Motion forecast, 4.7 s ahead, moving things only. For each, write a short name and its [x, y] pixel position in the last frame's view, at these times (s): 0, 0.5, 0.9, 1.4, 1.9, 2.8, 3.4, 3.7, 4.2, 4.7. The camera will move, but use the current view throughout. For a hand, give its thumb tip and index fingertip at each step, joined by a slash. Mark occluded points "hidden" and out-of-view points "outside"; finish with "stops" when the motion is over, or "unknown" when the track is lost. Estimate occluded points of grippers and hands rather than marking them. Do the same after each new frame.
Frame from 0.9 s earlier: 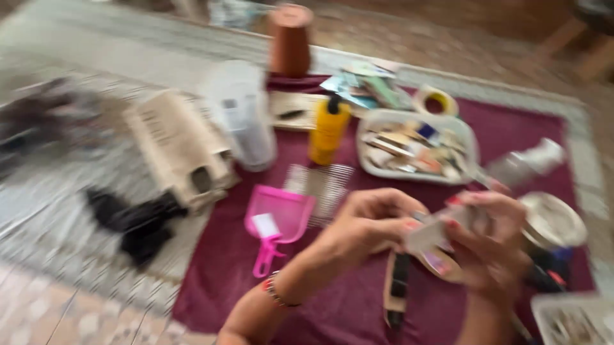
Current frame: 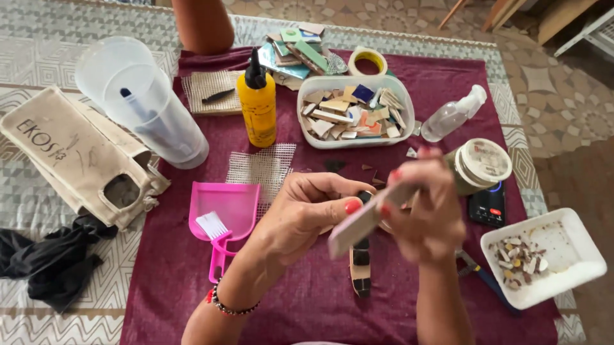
pink-edged sanding file: [370, 217] [375, 206] [355, 239] [352, 239] [363, 232] [385, 175] [367, 180] [366, 180] [371, 179] [371, 184]
small black tile piece: [365, 197] [364, 202] [364, 207] [360, 205] [362, 202] [342, 176] [339, 174] [341, 175] [365, 190] [347, 175]
left hand: [361, 205]/[368, 189] [363, 212]/[372, 194] [358, 210]/[367, 192] [356, 201]/[365, 184] [361, 205]/[366, 189] [346, 186]/[329, 180] [348, 186]/[331, 178] [352, 184]/[335, 178] [369, 189]/[355, 180] [354, 182]/[341, 178]
right hand: [382, 207]/[375, 216] [392, 183]/[395, 179] [371, 199]/[379, 208] [361, 218]/[374, 219] [374, 209]/[375, 220] [396, 204]/[395, 173] [380, 207]/[373, 179] [376, 203]/[371, 176] [381, 203]/[375, 178] [387, 210]/[378, 187]

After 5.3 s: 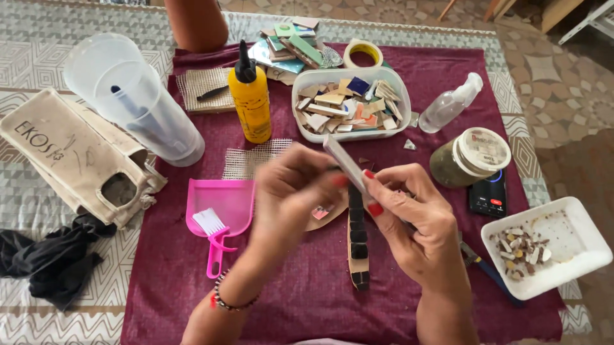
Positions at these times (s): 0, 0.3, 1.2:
pink-edged sanding file: [356, 175] [356, 175] [400, 169]
small black tile piece: [335, 171] [324, 157] [326, 149]
left hand: [341, 171]/[329, 168] [334, 164]/[322, 161] [327, 156]/[316, 146]
right hand: [373, 206]/[363, 181] [370, 203]/[361, 180] [409, 195]/[408, 157]

